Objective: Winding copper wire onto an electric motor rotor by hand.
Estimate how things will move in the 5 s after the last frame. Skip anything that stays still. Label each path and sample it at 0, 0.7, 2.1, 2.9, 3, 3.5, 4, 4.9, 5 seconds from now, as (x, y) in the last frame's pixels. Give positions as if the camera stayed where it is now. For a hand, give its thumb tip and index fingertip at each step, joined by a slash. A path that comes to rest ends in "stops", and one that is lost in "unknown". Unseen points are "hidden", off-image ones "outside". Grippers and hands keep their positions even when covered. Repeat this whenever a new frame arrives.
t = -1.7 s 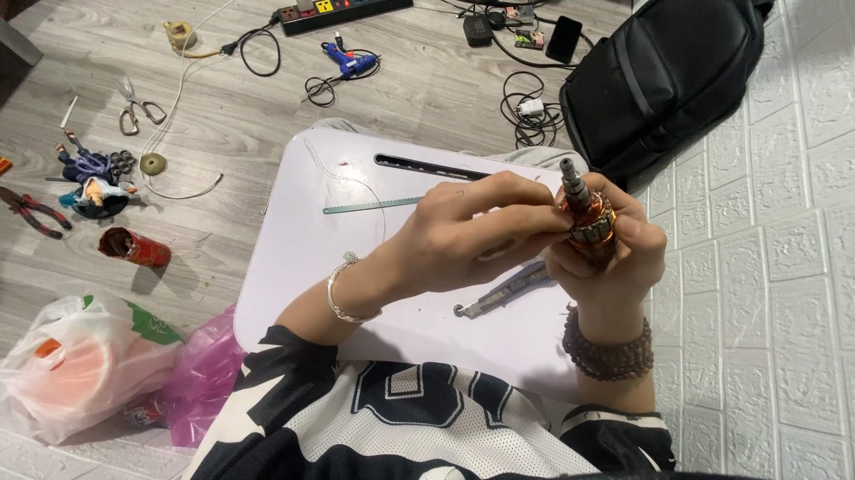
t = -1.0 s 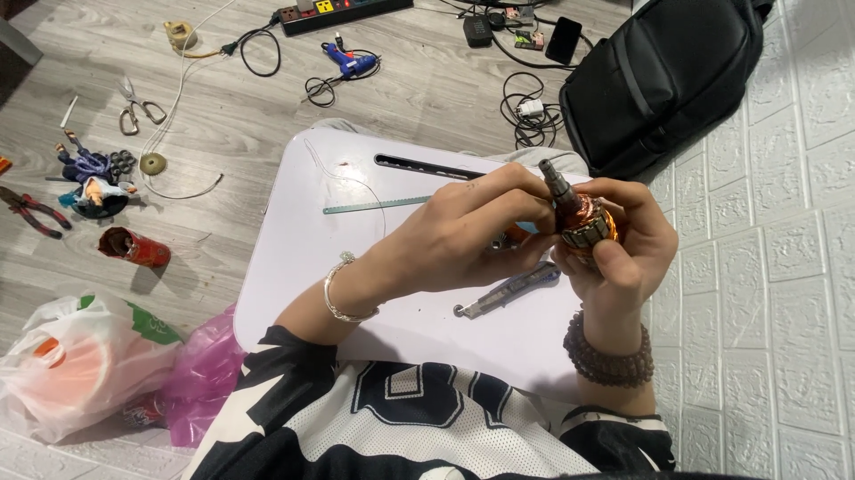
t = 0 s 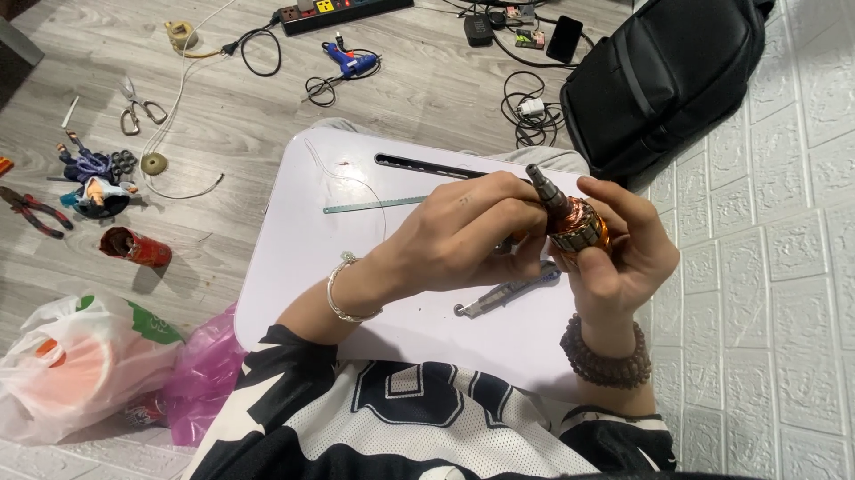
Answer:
left hand: (552, 231)/(547, 219) (551, 235)/(546, 230) (551, 224)/(562, 221) (546, 221)/(560, 205) (548, 222)/(562, 202) (545, 222)/(576, 209) (547, 227)/(578, 223) (553, 231)/(563, 215) (552, 230)/(565, 218)
right hand: (591, 247)/(594, 182) (591, 248)/(591, 197) (563, 239)/(614, 214) (549, 234)/(583, 215) (546, 235)/(583, 216) (548, 229)/(589, 218) (551, 218)/(591, 217) (549, 227)/(592, 229) (546, 227)/(594, 230)

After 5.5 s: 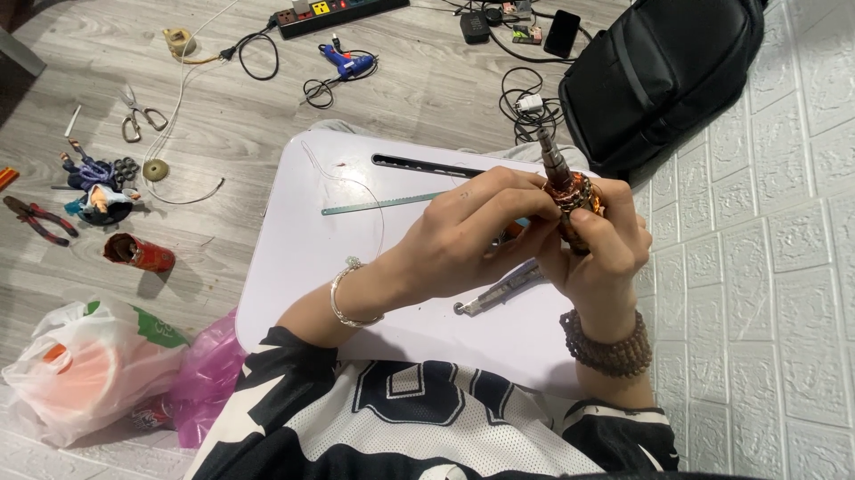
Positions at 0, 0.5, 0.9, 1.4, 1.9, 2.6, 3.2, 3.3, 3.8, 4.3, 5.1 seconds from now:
copper-wound motor rotor: (572, 197) (576, 205) (590, 202) (592, 205) (581, 204) (588, 217) (582, 220) (585, 221) (586, 221) (572, 219) (587, 225)
left hand: (548, 216)/(554, 204) (555, 228)/(558, 219) (549, 221)/(560, 210) (556, 230)/(565, 215) (548, 213)/(557, 213) (546, 224)/(550, 220) (550, 226)/(555, 224) (549, 225)/(558, 226) (552, 246)/(553, 229) (540, 236)/(539, 218) (549, 242)/(549, 227)
right hand: (544, 207)/(566, 210) (544, 220)/(585, 225) (565, 238)/(609, 213) (592, 247)/(638, 213) (572, 230)/(602, 212) (594, 235)/(630, 211) (608, 244)/(628, 212) (609, 246)/(627, 216) (595, 255)/(631, 221) (572, 248)/(609, 216) (611, 247)/(624, 207)

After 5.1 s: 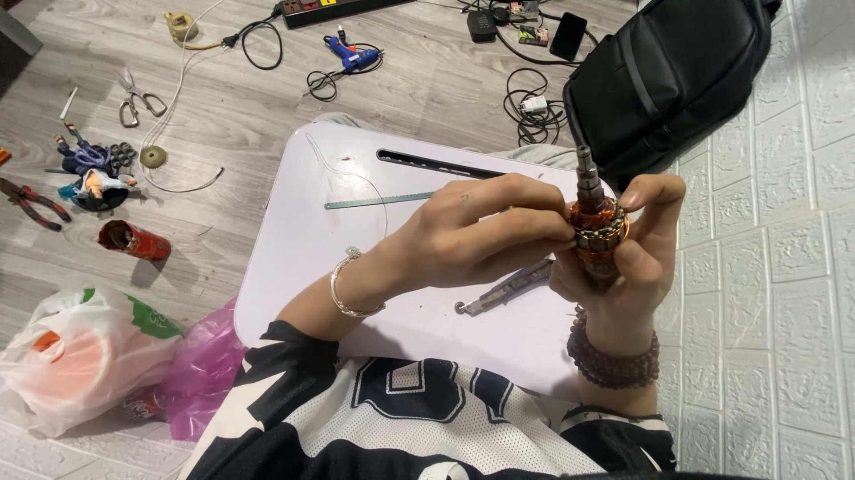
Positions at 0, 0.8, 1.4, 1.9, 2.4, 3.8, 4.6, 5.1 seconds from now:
left hand: (559, 243)/(560, 227) (558, 239)/(553, 221) (559, 219)/(558, 213) (562, 227)/(561, 219) (559, 233)/(553, 207) (556, 241)/(553, 222) (566, 245)/(570, 230) (564, 250)/(570, 233)
right hand: (620, 250)/(633, 210) (607, 243)/(630, 205) (625, 255)/(636, 213) (622, 254)/(636, 213) (596, 245)/(630, 209) (604, 246)/(622, 206) (633, 243)/(633, 203) (633, 245)/(632, 205)

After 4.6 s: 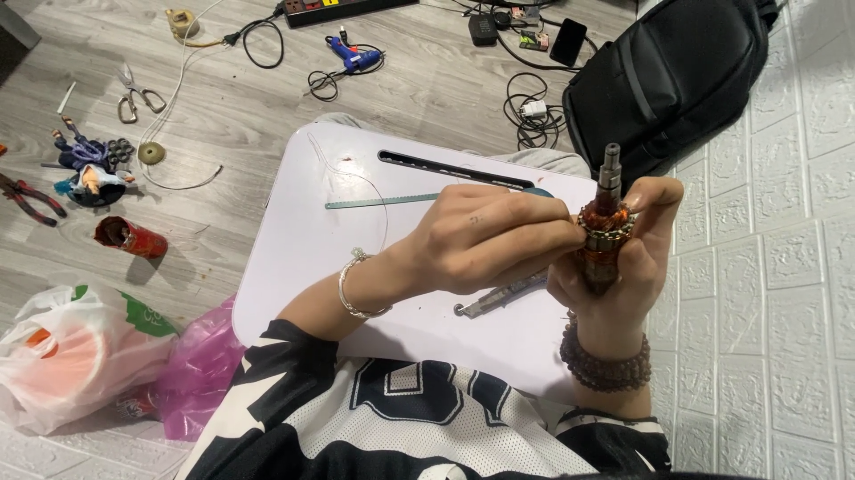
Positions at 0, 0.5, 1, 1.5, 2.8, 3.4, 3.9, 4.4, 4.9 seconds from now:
copper-wound motor rotor: (604, 229) (604, 227) (608, 221) (610, 221) (529, 251) (572, 210) (582, 198) (583, 182) (582, 177)
left hand: (569, 248)/(574, 233) (567, 253)/(573, 237) (572, 256)/(579, 233) (576, 241)/(579, 228) (520, 259)/(502, 248) (557, 230)/(559, 206) (564, 224)/(576, 187) (565, 210)/(578, 159) (567, 204)/(576, 150)
right hand: (636, 247)/(635, 208) (636, 249)/(634, 210) (634, 241)/(646, 207) (623, 238)/(650, 214) (500, 267)/(525, 231) (537, 232)/(598, 165) (633, 229)/(599, 169) (605, 211)/(608, 152) (604, 191)/(627, 186)

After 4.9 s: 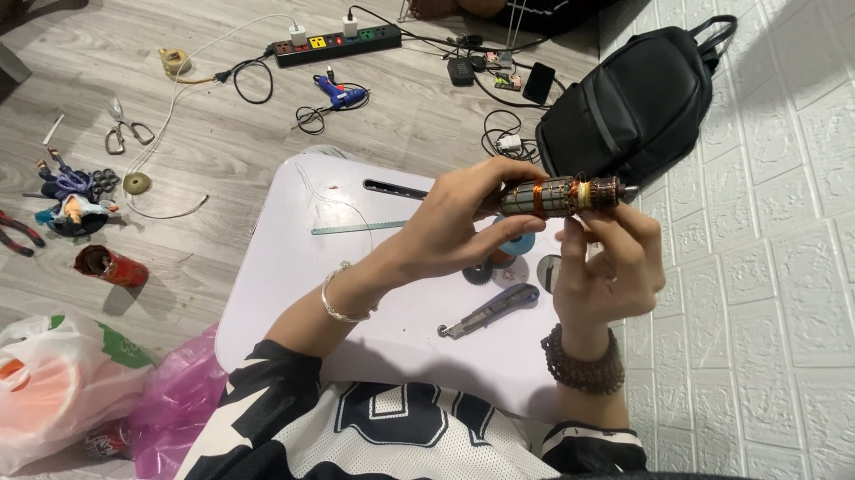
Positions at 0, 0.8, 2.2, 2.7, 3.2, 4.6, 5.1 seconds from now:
left hand: (540, 221)/(546, 173) (534, 211)/(539, 162) (536, 228)/(549, 152) (541, 233)/(566, 179) (545, 240)/(566, 183) (543, 227)/(569, 207) (542, 223)/(573, 220)
right hand: (573, 210)/(592, 205) (566, 214)/(553, 200) (565, 242)/(569, 217) (576, 250)/(582, 222) (576, 225)/(592, 229) (574, 222)/(585, 224) (586, 222)/(592, 225)

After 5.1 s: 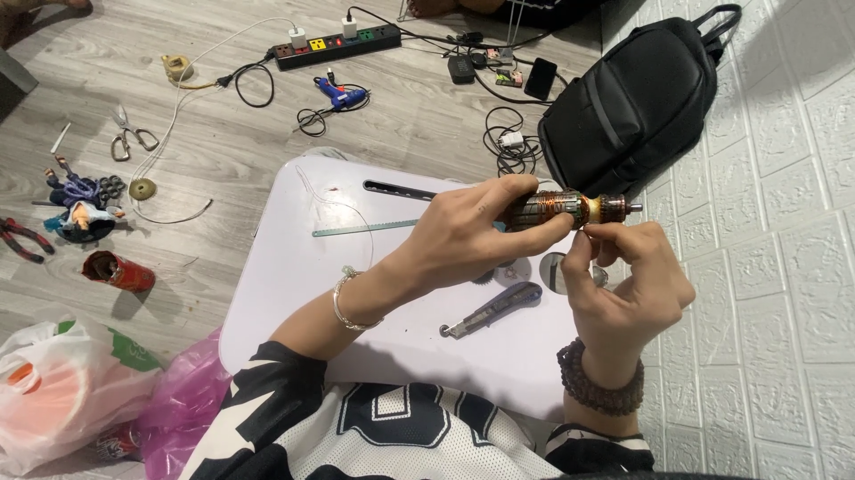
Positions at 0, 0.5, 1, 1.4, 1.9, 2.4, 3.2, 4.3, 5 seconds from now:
copper-wound motor rotor: (561, 208) (559, 210) (561, 209) (559, 209) (550, 218) (548, 224) (547, 218) (554, 223) (549, 216)
left hand: (541, 222)/(570, 219) (540, 221)/(570, 221) (537, 220)/(569, 218) (538, 232)/(554, 199) (537, 241)/(541, 189) (533, 248)/(543, 199) (539, 244)/(545, 192) (542, 248)/(547, 199) (538, 242)/(540, 193)
right hand: (584, 221)/(589, 224) (578, 223)/(581, 227) (570, 223)/(577, 231) (579, 230)/(583, 233) (576, 232)/(598, 225) (553, 232)/(577, 243) (570, 228)/(581, 235) (563, 237)/(582, 245) (566, 226)/(584, 234)

